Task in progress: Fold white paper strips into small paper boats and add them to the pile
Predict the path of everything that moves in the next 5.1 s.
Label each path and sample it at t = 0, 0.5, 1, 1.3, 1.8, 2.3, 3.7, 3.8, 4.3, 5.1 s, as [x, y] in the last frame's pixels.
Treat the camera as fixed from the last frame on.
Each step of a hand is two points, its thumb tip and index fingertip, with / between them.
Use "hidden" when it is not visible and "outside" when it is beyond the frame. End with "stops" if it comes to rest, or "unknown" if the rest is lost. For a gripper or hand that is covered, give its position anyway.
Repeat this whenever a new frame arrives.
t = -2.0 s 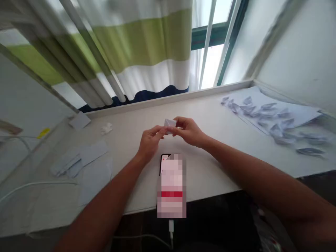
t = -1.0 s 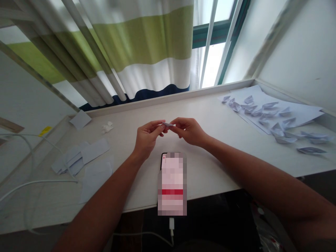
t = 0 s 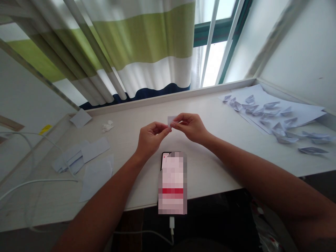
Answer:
left hand: [172, 129]/[169, 129] [176, 128]/[167, 128] [174, 127]/[159, 123] [173, 126]/[168, 125] [171, 126]/[169, 130] [175, 128]/[173, 126] [170, 127]/[162, 120] [170, 127]/[164, 118] stops
right hand: [168, 127]/[173, 125] [167, 127]/[175, 124] [167, 124]/[173, 120] [168, 125]/[176, 128] [170, 126]/[167, 119] [168, 127]/[171, 123] [169, 122]/[171, 116] [170, 123]/[170, 118] [171, 122]/[169, 119] [171, 122]/[167, 118]

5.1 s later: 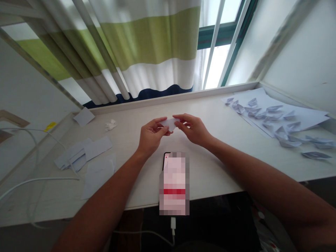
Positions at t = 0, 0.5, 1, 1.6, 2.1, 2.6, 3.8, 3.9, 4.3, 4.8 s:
left hand: [173, 126]/[168, 119] [173, 130]/[168, 123] [171, 126]/[167, 121] [174, 129]/[167, 129] [174, 127]/[169, 127] [173, 127]/[167, 125] [170, 121]/[159, 125] [171, 123]/[161, 122] [174, 126]/[168, 122] [175, 126]/[170, 126]
right hand: [174, 123]/[170, 118] [175, 122]/[173, 117] [176, 118]/[177, 114] [174, 120]/[175, 116] [172, 127]/[171, 123] [172, 125]/[173, 125] [172, 124]/[176, 127] [171, 126]/[176, 127] [171, 127]/[179, 117] [171, 127]/[174, 130]

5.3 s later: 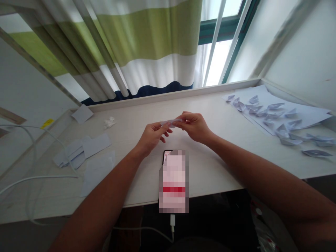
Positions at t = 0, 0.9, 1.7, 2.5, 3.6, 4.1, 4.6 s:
left hand: [174, 123]/[173, 128] [174, 126]/[170, 120] [175, 123]/[170, 121] [173, 120]/[167, 120] [172, 120]/[168, 121] [173, 124]/[169, 122] [171, 123]/[162, 118]
right hand: [171, 123]/[173, 125] [172, 124]/[172, 122] [172, 123]/[174, 117] [173, 120]/[172, 121] [173, 119]/[174, 121] [171, 125]/[172, 125] [173, 124]/[172, 126]

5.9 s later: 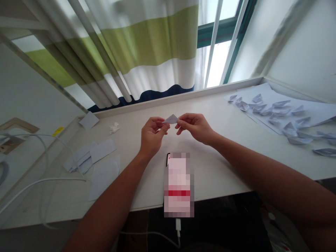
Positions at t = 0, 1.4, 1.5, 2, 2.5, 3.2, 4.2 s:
left hand: [172, 124]/[164, 121] [173, 124]/[164, 123] [173, 125]/[165, 124] [170, 124]/[166, 127] [169, 122]/[166, 123] [167, 124]/[167, 125] [178, 131]/[174, 121]
right hand: [176, 122]/[175, 124] [175, 122]/[178, 125] [176, 122]/[178, 125] [175, 124]/[176, 126] [176, 120]/[178, 123] [176, 118]/[175, 117] [172, 128]/[176, 122]

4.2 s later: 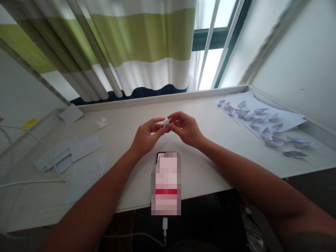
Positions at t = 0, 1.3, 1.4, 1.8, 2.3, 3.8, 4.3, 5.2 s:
small folded white paper: [166, 122] [166, 124] [166, 124] [165, 125] [170, 122] [163, 126] [169, 132] [167, 129]
left hand: [169, 130]/[166, 119] [165, 128]/[167, 120] [166, 129]/[167, 122] [164, 128]/[166, 122] [164, 128]/[167, 128] [173, 128]/[163, 123] [174, 129]/[170, 131] [175, 130]/[170, 130]
right hand: [164, 126]/[168, 121] [167, 127]/[164, 120] [166, 127]/[164, 119] [165, 128]/[162, 119] [168, 127]/[167, 117] [161, 125]/[166, 128] stops

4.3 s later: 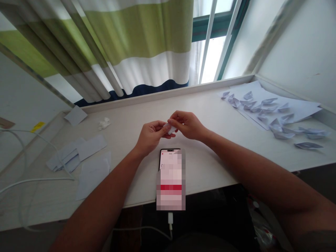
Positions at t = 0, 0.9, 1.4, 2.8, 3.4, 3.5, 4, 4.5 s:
small folded white paper: [171, 129] [169, 126] [164, 122] [165, 122] [168, 122] [168, 123] [165, 120] [165, 119]
left hand: [175, 125]/[172, 128] [177, 126]/[172, 126] [166, 118]/[167, 123] [168, 119]/[160, 121] [170, 122]/[166, 121] [170, 123]/[166, 121] [169, 125]/[166, 117] [168, 123]/[163, 116]
right hand: [165, 122]/[170, 125] [164, 119]/[169, 124] [164, 126]/[166, 124] [163, 120]/[169, 121] [166, 119]/[168, 118] stops

